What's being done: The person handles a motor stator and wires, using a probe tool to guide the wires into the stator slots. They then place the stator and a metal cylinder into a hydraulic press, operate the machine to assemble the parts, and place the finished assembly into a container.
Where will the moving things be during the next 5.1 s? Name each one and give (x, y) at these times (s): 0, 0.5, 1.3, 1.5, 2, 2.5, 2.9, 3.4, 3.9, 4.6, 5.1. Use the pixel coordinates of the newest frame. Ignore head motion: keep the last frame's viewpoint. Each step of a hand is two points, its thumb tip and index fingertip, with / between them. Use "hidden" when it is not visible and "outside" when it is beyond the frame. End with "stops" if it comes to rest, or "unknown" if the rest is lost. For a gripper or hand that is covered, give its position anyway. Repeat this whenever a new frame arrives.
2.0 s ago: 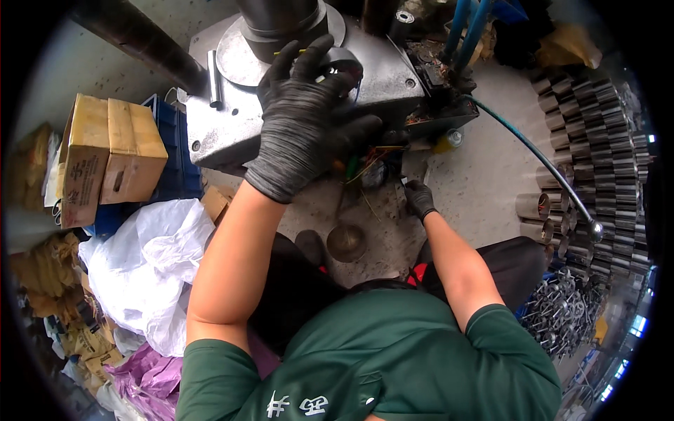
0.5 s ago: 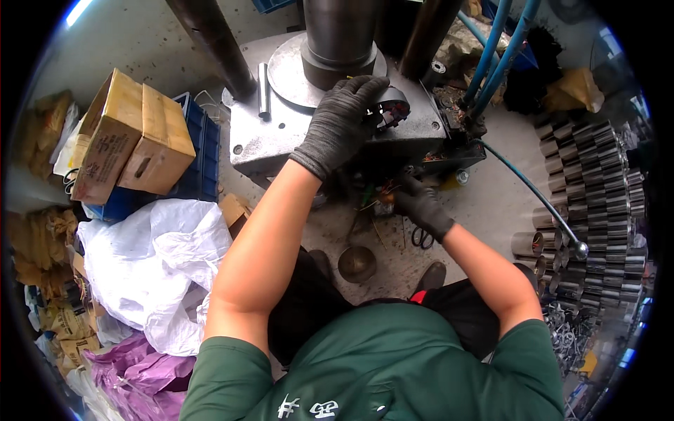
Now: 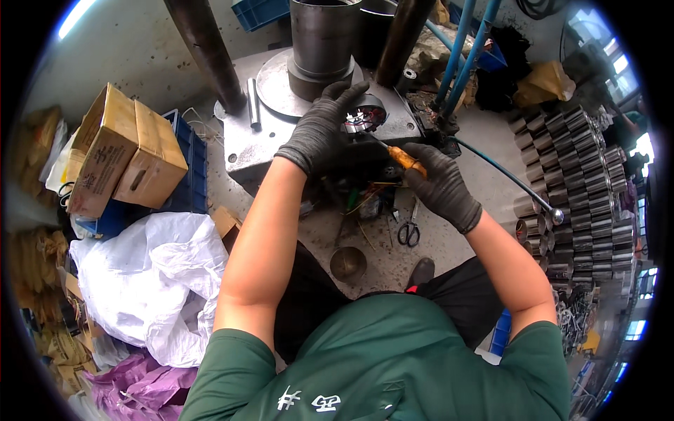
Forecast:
orange-handled probe tool: (400, 156) (388, 156) (378, 147) (377, 146) (380, 150) (384, 143) (392, 141) (376, 137) (375, 143) (382, 141) (366, 134)
left hand: (367, 141)/(367, 85) (364, 135)/(345, 85) (356, 132)/(353, 91) (356, 130)/(351, 88) (354, 132)/(351, 89) (362, 126)/(357, 85) (366, 123)/(361, 81) (367, 124)/(362, 82) (358, 124)/(352, 82) (371, 126)/(366, 84) (363, 122)/(355, 80)
right hand: (409, 171)/(406, 144) (398, 174)/(393, 146) (390, 164)/(386, 141) (389, 161)/(383, 137) (392, 165)/(386, 144) (398, 156)/(392, 141) (402, 156)/(387, 134) (392, 156)/(383, 132) (383, 158)/(371, 129) (393, 157)/(378, 129) (382, 155)/(374, 137)

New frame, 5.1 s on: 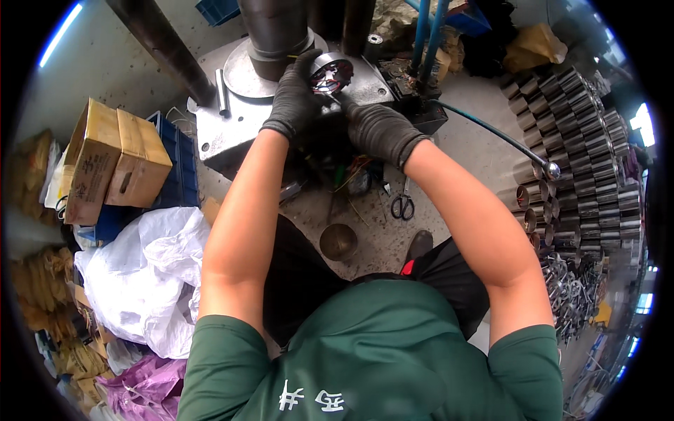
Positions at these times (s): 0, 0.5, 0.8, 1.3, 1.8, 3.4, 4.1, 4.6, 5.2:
motor stator with wires: (331, 75) (326, 75) (331, 77) (330, 77) (330, 77) (299, 87) outside outside outside
orange-handled probe tool: (341, 106) (336, 105) (347, 112) (346, 110) (362, 118) (388, 213) stops
blue press lever with ball knob: (497, 133) (497, 133) (497, 133) (497, 133) (497, 133) (489, 126) (468, 116) stops
left hand: (335, 93)/(321, 53) (329, 93)/(315, 56) (331, 96)/(319, 56) (332, 93)/(320, 54) (330, 94)/(318, 54) (319, 100)/(319, 88) (282, 25)/outside outside outside
right hand: (356, 124)/(348, 108) (348, 120)/(341, 108) (356, 122)/(344, 107) (355, 119)/(348, 108) (370, 133)/(362, 124) (535, 170)/(540, 155) (508, 160)/(495, 134) (501, 156)/(496, 143) (496, 159)/(494, 145)

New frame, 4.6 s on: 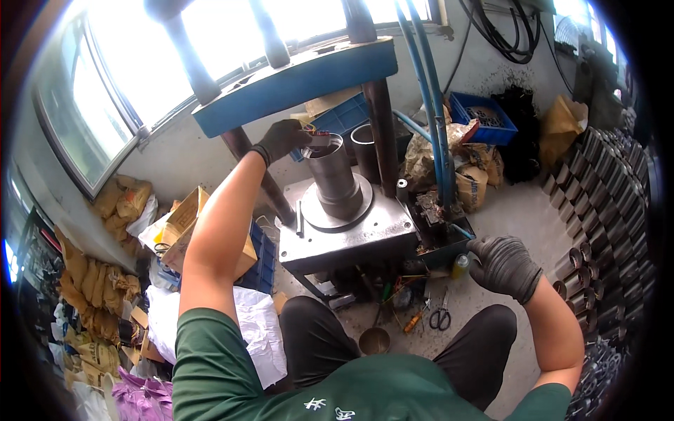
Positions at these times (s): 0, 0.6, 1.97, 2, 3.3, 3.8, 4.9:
blue press lever with ball knob: (465, 234) (464, 234) (464, 233) (464, 233) (469, 202) (471, 201) (487, 242)
left hand: (308, 141)/(304, 139) (305, 134)/(297, 137) (328, 153)/(313, 132) (328, 152)/(314, 132) (328, 152)/(317, 132) (332, 157)/(326, 141) (344, 237)/(342, 228)
right hand: (476, 262)/(476, 251) (471, 265)/(474, 253) (473, 261)/(475, 247) (473, 261)/(475, 247) (469, 150)/(468, 140) (468, 156)/(468, 147) (385, 341)/(396, 336)

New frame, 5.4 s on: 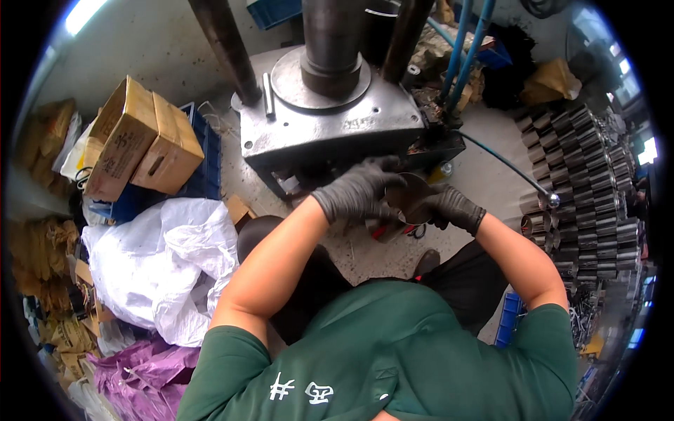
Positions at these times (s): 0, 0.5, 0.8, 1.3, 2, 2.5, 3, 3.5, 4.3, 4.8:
shiny steel cylinder sleeve: (406, 197) (379, 121) (281, 11) outside outside outside outside outside outside outside
blue press lever with ball knob: (510, 164) (494, 156) (491, 139) (485, 117) (486, 140) (476, 167) (476, 175) (477, 176) (483, 168) (490, 126)
left hand: (389, 214)/(400, 183) (364, 148)/(368, 81) (307, 56)/(279, 51) outside outside outside (347, 13)/outside (343, 14)/outside (337, 20)/(308, 1) (332, 22)/(302, 10)
right hand: (423, 206)/(418, 205) (528, 193)/(527, 175) (529, 134)/(532, 121) (508, 68)/(510, 71) (522, 147)/(523, 130) (494, 224)/(493, 216) (491, 235)/(489, 227) (491, 234)/(491, 229) (504, 222)/(503, 212) (517, 87)/(528, 65)

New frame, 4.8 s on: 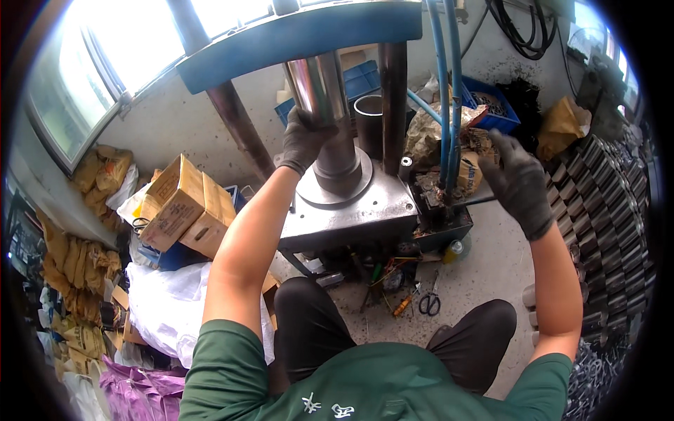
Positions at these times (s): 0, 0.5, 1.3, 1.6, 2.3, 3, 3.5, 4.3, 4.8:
shiny steel cylinder sleeve: (317, 93) (321, 92) (323, 101) (325, 103) (323, 113) (331, 121) stops
blue press lever with ball knob: (476, 201) (479, 245) (480, 244) (480, 245) (480, 251) (475, 240) stops
left hand: (335, 128)/(310, 119) (338, 126)/(313, 119) (340, 149)/(308, 134) (353, 182)/(325, 160) (342, 153)/(324, 138) (351, 156)/(326, 138) (351, 153)/(326, 136) (350, 158)/(325, 139) (353, 160)/(325, 140)
right hand: (481, 159)/(494, 132) (488, 301)/(489, 292) (493, 297)/(489, 288) (495, 300)/(494, 294) (492, 312)/(498, 307) (504, 288)/(495, 278) (504, 295)/(498, 291) (507, 293)/(500, 289) (507, 286)/(500, 279)

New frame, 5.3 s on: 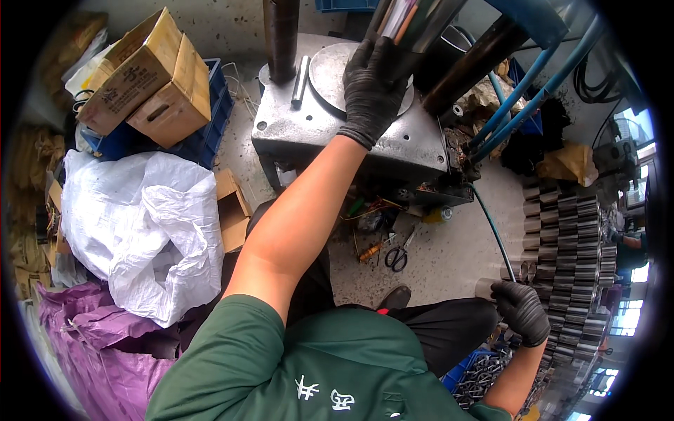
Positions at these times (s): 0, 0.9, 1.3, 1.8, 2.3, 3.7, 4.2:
blue press lever with ball knob: (497, 234) (525, 181) (524, 177) (517, 151) (506, 165) (505, 223) hidden
left hand: (403, 76)/(387, 44) (407, 164)/(406, 135) (416, 148)/(407, 118) (395, 123)/(402, 115) (396, 166)/(399, 153) (238, 183)/(235, 163) (200, 306)/(189, 298)
right hand: (503, 295)/(497, 286) (578, 143)/(576, 133) (574, 140)/(572, 135) (566, 134)/(561, 130) (546, 143)/(546, 140) (427, 234)/(425, 232) (400, 222)/(394, 217)

